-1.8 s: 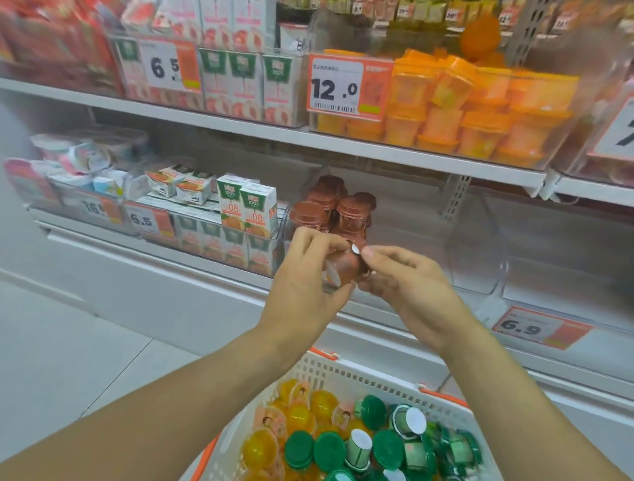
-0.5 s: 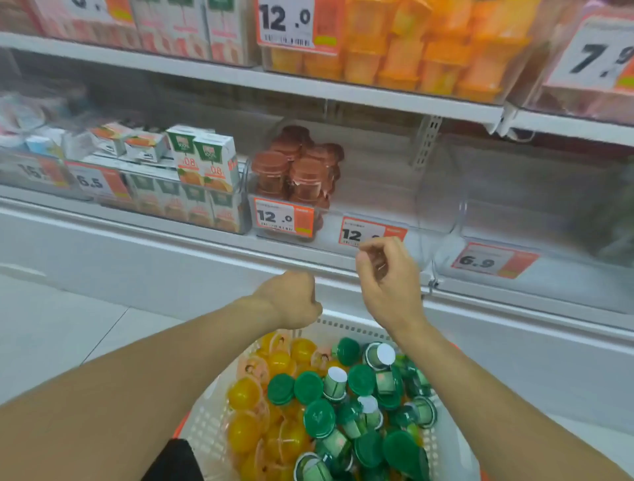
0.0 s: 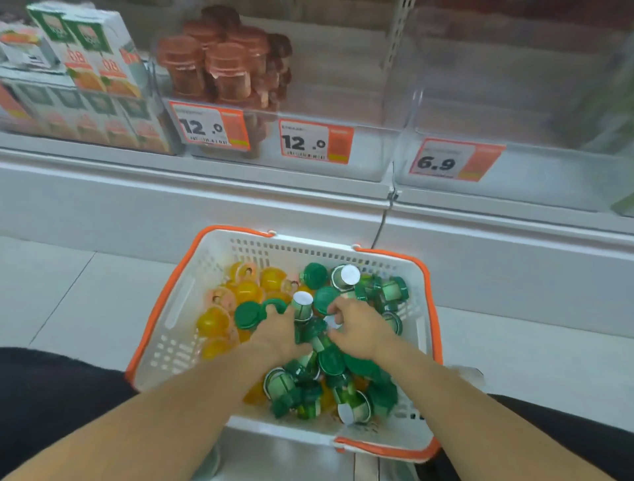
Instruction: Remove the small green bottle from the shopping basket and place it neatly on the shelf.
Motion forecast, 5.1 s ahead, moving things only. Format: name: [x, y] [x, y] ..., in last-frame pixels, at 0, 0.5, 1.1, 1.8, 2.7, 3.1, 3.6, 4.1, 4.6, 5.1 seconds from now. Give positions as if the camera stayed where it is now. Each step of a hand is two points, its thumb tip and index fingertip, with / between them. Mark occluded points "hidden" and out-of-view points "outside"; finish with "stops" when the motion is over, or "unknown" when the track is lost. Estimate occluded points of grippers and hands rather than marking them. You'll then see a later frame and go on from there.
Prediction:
small green bottle: hidden [316, 317] [312, 228] [308, 177] [313, 109] [284, 144] stops
small green bottle: hidden [260, 341] [291, 281] [283, 218] [271, 193] [267, 198] [262, 183] [299, 149] [315, 118] [299, 101]
left hand: [311, 349]/[292, 312] [280, 335]/[275, 336] [338, 253]/[312, 272] [309, 181]/[301, 178] [267, 160]/[282, 173] [259, 157]/[263, 183] [254, 137]/[258, 165] [311, 111]/[290, 121] [308, 81]/[299, 74] [271, 129]/[267, 126]
right hand: [327, 330]/[328, 312] [308, 330]/[316, 310] [300, 229]/[316, 234] [314, 159]/[312, 166] [286, 80]/[319, 92] [280, 131]/[295, 129] [281, 68]/[289, 71] [299, 101]/[287, 134] [324, 87]/[314, 102] [307, 92]/[308, 95]

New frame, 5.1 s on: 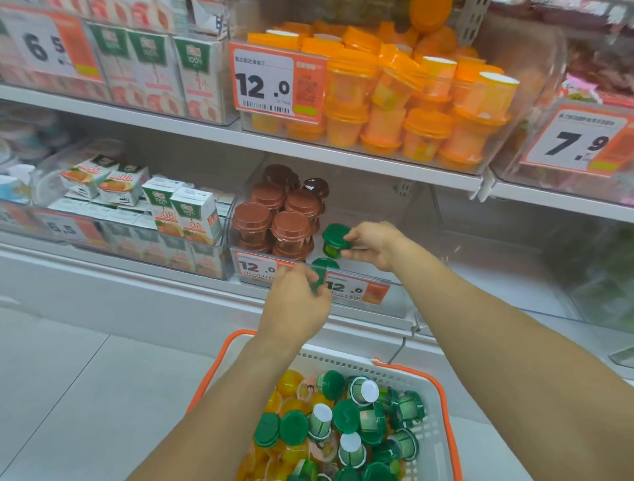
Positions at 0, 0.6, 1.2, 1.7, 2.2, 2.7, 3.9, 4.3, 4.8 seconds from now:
small green bottle: [336, 240] [328, 251] stops
small green bottle: hidden hidden hidden [315, 422] [327, 400] [363, 357] [370, 236] [344, 224] [332, 229]
small green bottle: hidden hidden [272, 432] [274, 426] [274, 471] [324, 393] [325, 329] [320, 325] [310, 315]
left hand: [322, 284]/[316, 276] [310, 282]/[302, 278] [288, 398]/[285, 402] [275, 443]/[272, 409] [287, 463]/[282, 449] [348, 356]/[348, 387] [321, 300]/[328, 311] [326, 293]/[325, 308] [313, 282]/[327, 299]
right hand: [345, 240]/[344, 238] [336, 249]/[342, 246] [325, 384]/[326, 374] [322, 445]/[312, 398] [323, 399]/[336, 389] [373, 351]/[349, 362] [380, 240]/[371, 241] [352, 227]/[349, 230] [340, 227]/[340, 229]

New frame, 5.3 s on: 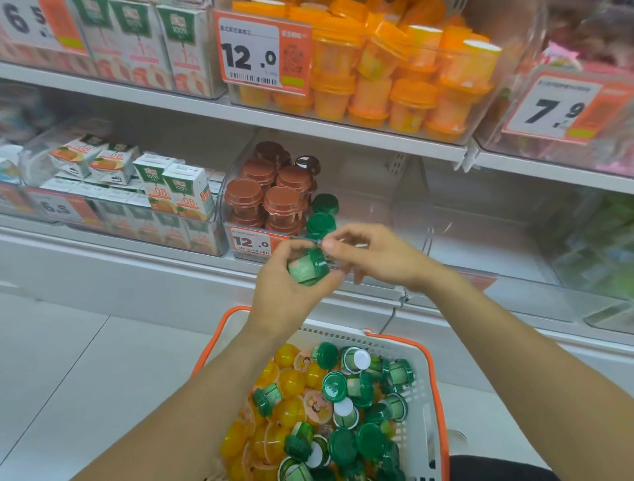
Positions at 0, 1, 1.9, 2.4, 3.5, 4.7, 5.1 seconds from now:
small green bottle: [309, 267] [337, 247] [331, 182] [328, 188] stops
small green bottle: hidden hidden hidden hidden [330, 387] [349, 290] [349, 229]
small green bottle: [267, 399] [267, 399] [267, 399] [267, 399] [268, 398] [316, 333] [312, 307]
left hand: [345, 271]/[317, 248] [339, 268]/[323, 245] [313, 260]/[318, 247] [312, 261]/[322, 254] [283, 408]/[261, 391] [338, 289]/[344, 312] [315, 263]/[336, 293]
right hand: [322, 243]/[323, 249] [351, 234]/[344, 241] [331, 179]/[338, 174] [349, 182]/[339, 175] [332, 395]/[323, 368] [367, 277]/[350, 275] [360, 217]/[364, 219]

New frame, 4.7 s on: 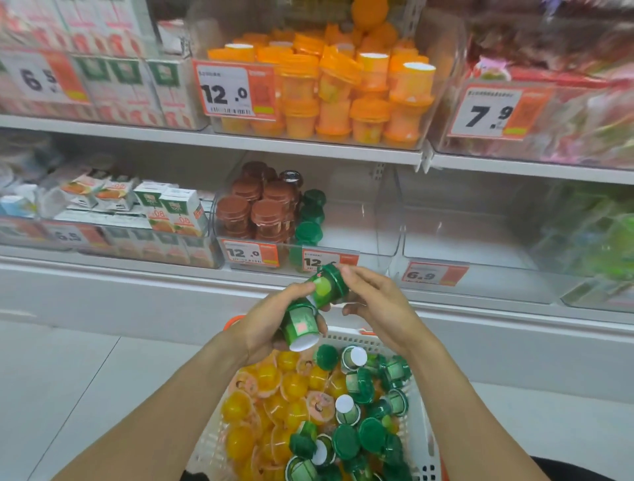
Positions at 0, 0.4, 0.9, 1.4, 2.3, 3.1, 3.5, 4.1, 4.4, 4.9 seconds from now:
small green bottle: [328, 286] [323, 232] [336, 243] [329, 246] [329, 246] [329, 246] hidden hidden hidden hidden
small green bottle: [301, 325] [297, 304] [303, 313] [302, 304] [314, 278] [335, 233] stops
small green bottle: hidden hidden hidden hidden hidden hidden hidden [344, 441] [341, 439] [336, 426]
small green bottle: hidden hidden hidden hidden hidden hidden [305, 436] [305, 436] [309, 432] [297, 419]
left hand: [316, 284]/[327, 307] [297, 264]/[319, 290] [303, 282]/[313, 302] [302, 276]/[308, 294] [314, 261]/[304, 261] [303, 271]/[304, 259] [307, 287]/[309, 280] [319, 449]/[294, 429] [314, 442]/[295, 427] [299, 410]/[287, 412]
right hand: [341, 272]/[329, 273] [331, 220]/[337, 222] [334, 251]/[338, 236] [329, 220]/[327, 220] [317, 261]/[314, 264] [331, 235]/[340, 224] [336, 233]/[335, 228] [322, 398]/[324, 395] [345, 454]/[343, 416] [333, 444]/[337, 409]

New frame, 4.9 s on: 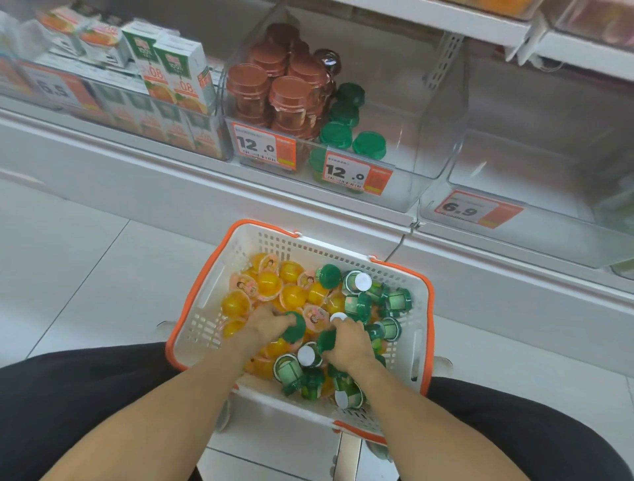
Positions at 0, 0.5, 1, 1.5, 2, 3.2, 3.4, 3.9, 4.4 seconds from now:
small green bottle: [327, 340] [347, 222] [366, 218] [369, 213] [389, 110] [376, 122] stops
small green bottle: [291, 327] [299, 252] [322, 245] [326, 236] [328, 209] [326, 177] [327, 174] [351, 115] [378, 100]
left hand: [294, 320]/[282, 319] [329, 213]/[325, 247] [349, 199]/[361, 227] [359, 231]/[365, 190] [342, 161]/[336, 171] [320, 157]/[337, 167] [328, 139]/[347, 148] [310, 153]/[333, 180] [318, 180]/[333, 200]
right hand: [321, 354]/[331, 326] [357, 233]/[355, 204] [377, 248]/[370, 199] [387, 198]/[365, 198] [400, 99]/[410, 105] [361, 101]/[354, 98] [327, 141]/[317, 130] [351, 94]/[362, 97] [369, 91]/[388, 98]

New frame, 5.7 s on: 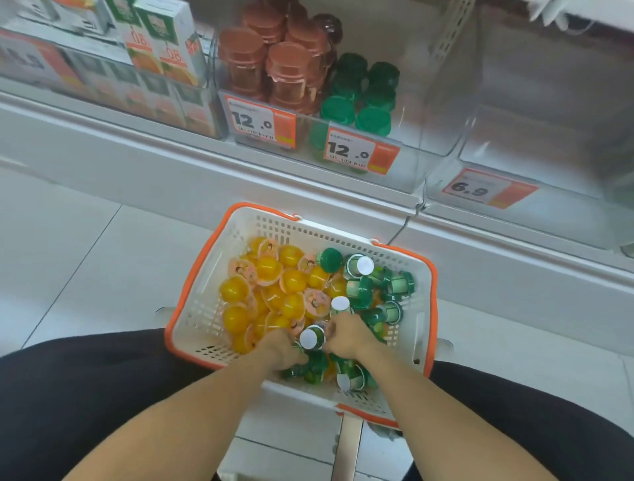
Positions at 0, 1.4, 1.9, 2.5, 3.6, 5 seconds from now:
small green bottle: hidden [373, 196] [417, 160] [415, 129] hidden [404, 153]
small green bottle: [293, 365] [325, 227] [349, 213] [348, 206] [353, 205] [419, 98]
left hand: [308, 358]/[296, 345] [358, 179]/[357, 228] [365, 171]/[381, 213] [363, 175]/[365, 201] [360, 162]/[376, 204] [352, 186]/[369, 207]
right hand: [327, 347]/[330, 343] [398, 183]/[378, 178] [437, 150]/[438, 141] [412, 132]/[433, 106] [355, 174]/[360, 161] [413, 81]/[449, 84]

